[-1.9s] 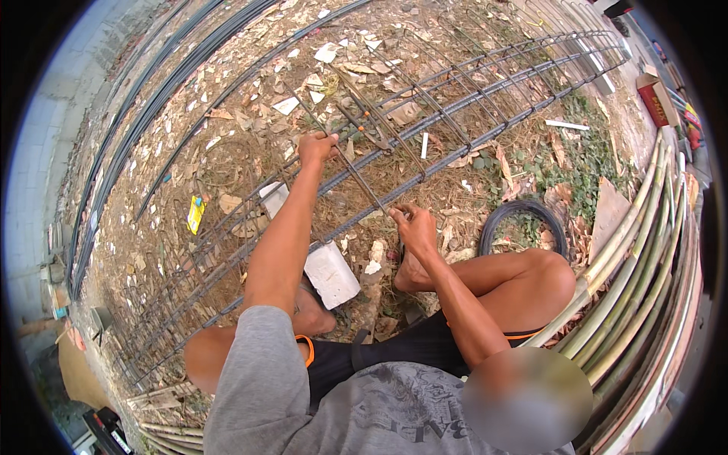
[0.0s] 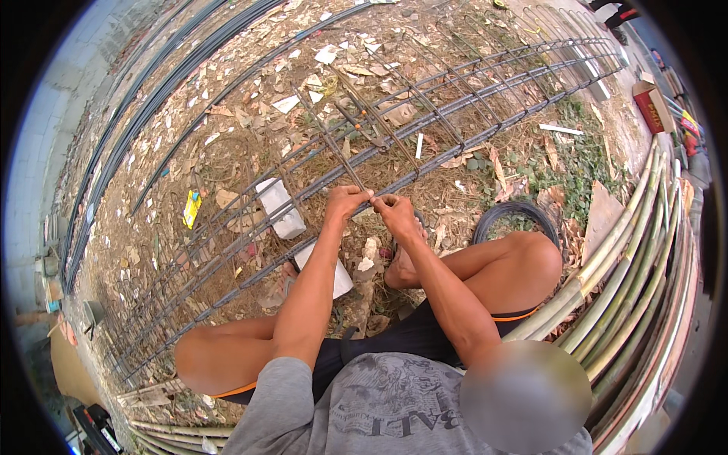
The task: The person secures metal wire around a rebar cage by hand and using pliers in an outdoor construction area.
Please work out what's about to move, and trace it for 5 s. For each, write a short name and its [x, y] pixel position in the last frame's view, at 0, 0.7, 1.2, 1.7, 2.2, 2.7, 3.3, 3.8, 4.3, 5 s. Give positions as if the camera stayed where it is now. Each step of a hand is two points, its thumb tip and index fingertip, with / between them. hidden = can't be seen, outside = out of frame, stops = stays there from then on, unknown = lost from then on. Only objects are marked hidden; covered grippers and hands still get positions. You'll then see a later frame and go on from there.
right hand: [373, 200]/[377, 206] [396, 184]/[394, 181] [390, 179]/[390, 176] [384, 184]/[386, 181] [386, 187]/[383, 184] [386, 190]/[387, 190] [383, 199]/[388, 197] [388, 205]/[392, 203] [380, 197]/[387, 200] [383, 184]/[392, 185]

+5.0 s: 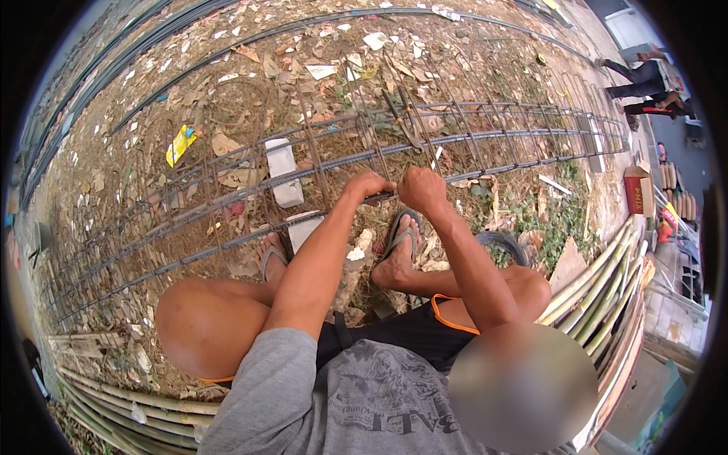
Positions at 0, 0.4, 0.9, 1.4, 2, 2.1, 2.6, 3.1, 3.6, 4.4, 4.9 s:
thin piece of tie wire: [396, 189] [387, 198] [381, 199] [375, 201] [366, 209] [367, 212] [364, 170] [389, 175] [398, 191] stops
left hand: [399, 188]/[387, 195] [396, 187]/[384, 192] [389, 189]/[379, 192] [385, 192]/[374, 197] [384, 189]/[370, 196] [388, 188]/[376, 192] [390, 182]/[386, 192] [394, 189]/[391, 194] stops
right hand: [405, 182]/[411, 185] [386, 219]/[391, 209] [382, 230]/[383, 215] [366, 220]/[371, 202] [353, 229]/[359, 215] [353, 239]/[358, 229] [367, 164]/[367, 159] [377, 147]/[385, 163] [398, 190]/[403, 185] [406, 185]/[402, 196] [407, 194]/[400, 198]

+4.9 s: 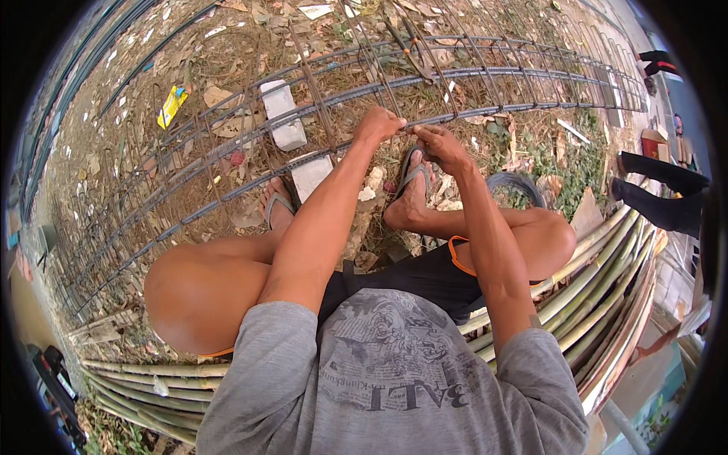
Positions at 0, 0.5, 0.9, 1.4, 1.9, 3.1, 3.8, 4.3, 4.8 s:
metal pliers: hidden hidden hidden hidden [417, 231] [514, 280] [476, 123] [455, 129] [448, 130]
thin piece of tie wire: [408, 129] [415, 146] [407, 125] [385, 128] hidden hidden [416, 127] stops
left hand: [408, 123]/[397, 130] [406, 124]/[396, 132] [403, 125]/[395, 133] [389, 116]/[380, 126] [388, 118]/[377, 131] [390, 117]/[383, 124] [412, 125]/[405, 129] stops
right hand: [421, 129]/[413, 134] [434, 159]/[436, 163] [460, 78]/[460, 78] [570, 232]/[570, 215] [425, 253]/[435, 244] [500, 283]/[494, 281] [506, 138]/[489, 120] [496, 145]/[468, 112] [487, 145]/[460, 116]

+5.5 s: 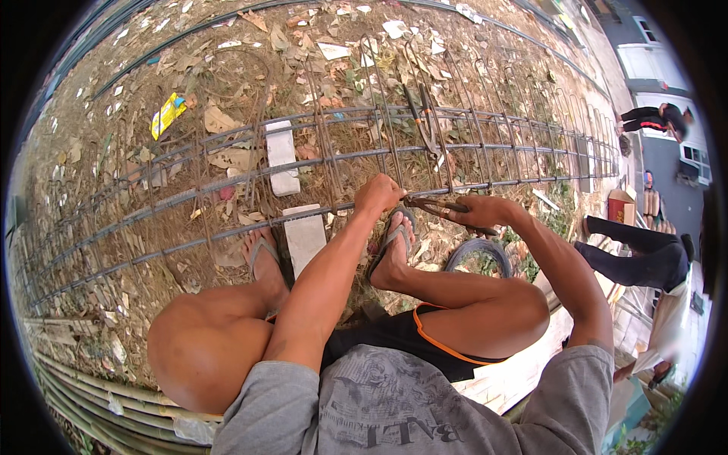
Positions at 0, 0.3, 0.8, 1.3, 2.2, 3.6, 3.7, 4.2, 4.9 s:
metal pliers: [438, 207] [436, 207] [434, 208] [442, 209] [435, 213] [436, 207] [433, 209] [436, 216] [426, 222]
left hand: [404, 195]/[396, 200] [405, 193]/[391, 204] [409, 183]/[394, 190] [406, 181]/[393, 190] [403, 180]/[389, 191] [397, 176]/[381, 188] [399, 177]/[383, 190] [397, 174]/[382, 193] [396, 172]/[376, 188]
right hand: [453, 220]/[456, 213] [459, 227]/[458, 195] [449, 223]/[468, 212] [449, 208]/[462, 227] [454, 236]/[455, 219] [452, 220]/[462, 211] [449, 224]/[455, 227] [453, 230]/[452, 210] [432, 238]/[433, 241]

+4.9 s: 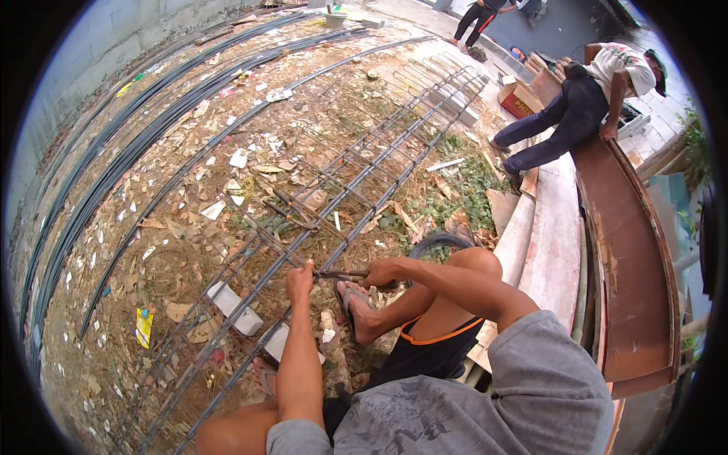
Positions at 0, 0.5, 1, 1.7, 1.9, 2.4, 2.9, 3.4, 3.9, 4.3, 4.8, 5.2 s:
metal pliers: [345, 275] [334, 286] [314, 324] [330, 339] [351, 284] [343, 216] [340, 225] stops
thin piece of tie wire: [315, 274] [328, 289] [282, 316] [290, 335] [259, 333] [294, 313] [334, 319] [326, 320] [289, 312] stops
left hand: [308, 260]/[306, 280] [328, 284]/[333, 289] [276, 303]/[289, 315] [283, 330]/[288, 338] [246, 330]/[259, 333] [283, 317]/[295, 314] [343, 334]/[344, 336] [314, 333]/[310, 331] [258, 294]/[257, 298] [268, 307]/[268, 310] stops
right hand: [366, 280]/[370, 281] [355, 300]/[351, 283] [348, 314]/[323, 307] [363, 318]/[330, 316] [354, 297]/[350, 279] [342, 231]/[352, 223] [334, 287]/[322, 297] [324, 308]/[324, 321] [317, 316]/[325, 320] [314, 311]/[322, 318] [311, 312]/[321, 318] [311, 317]/[314, 319]

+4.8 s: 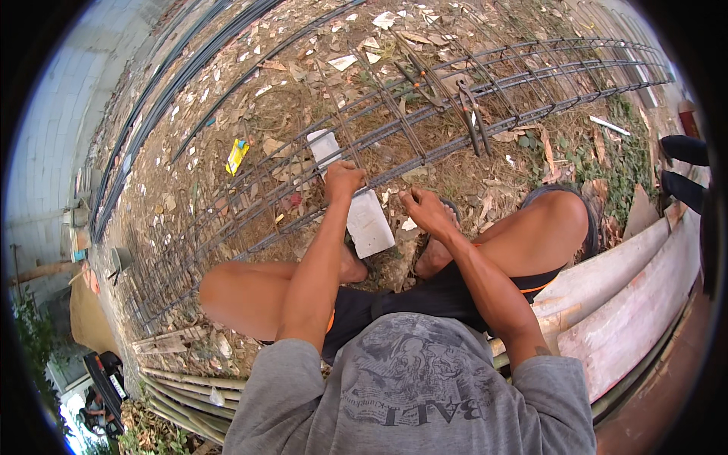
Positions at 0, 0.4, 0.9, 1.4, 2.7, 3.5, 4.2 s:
thin piece of tie wire: [383, 188] [383, 188] [394, 180] [391, 171] [384, 172] stops
left hand: [362, 173]/[355, 171] [366, 173]/[358, 174] [370, 171]/[363, 179] [377, 169]/[367, 178] [383, 168]/[380, 174] stops
right hand: [402, 192]/[411, 204] [398, 197]/[402, 201] [412, 186]/[411, 190] [404, 168]/[403, 166] [385, 171]/[394, 175] [389, 179]/[391, 186] [384, 182]/[390, 175]

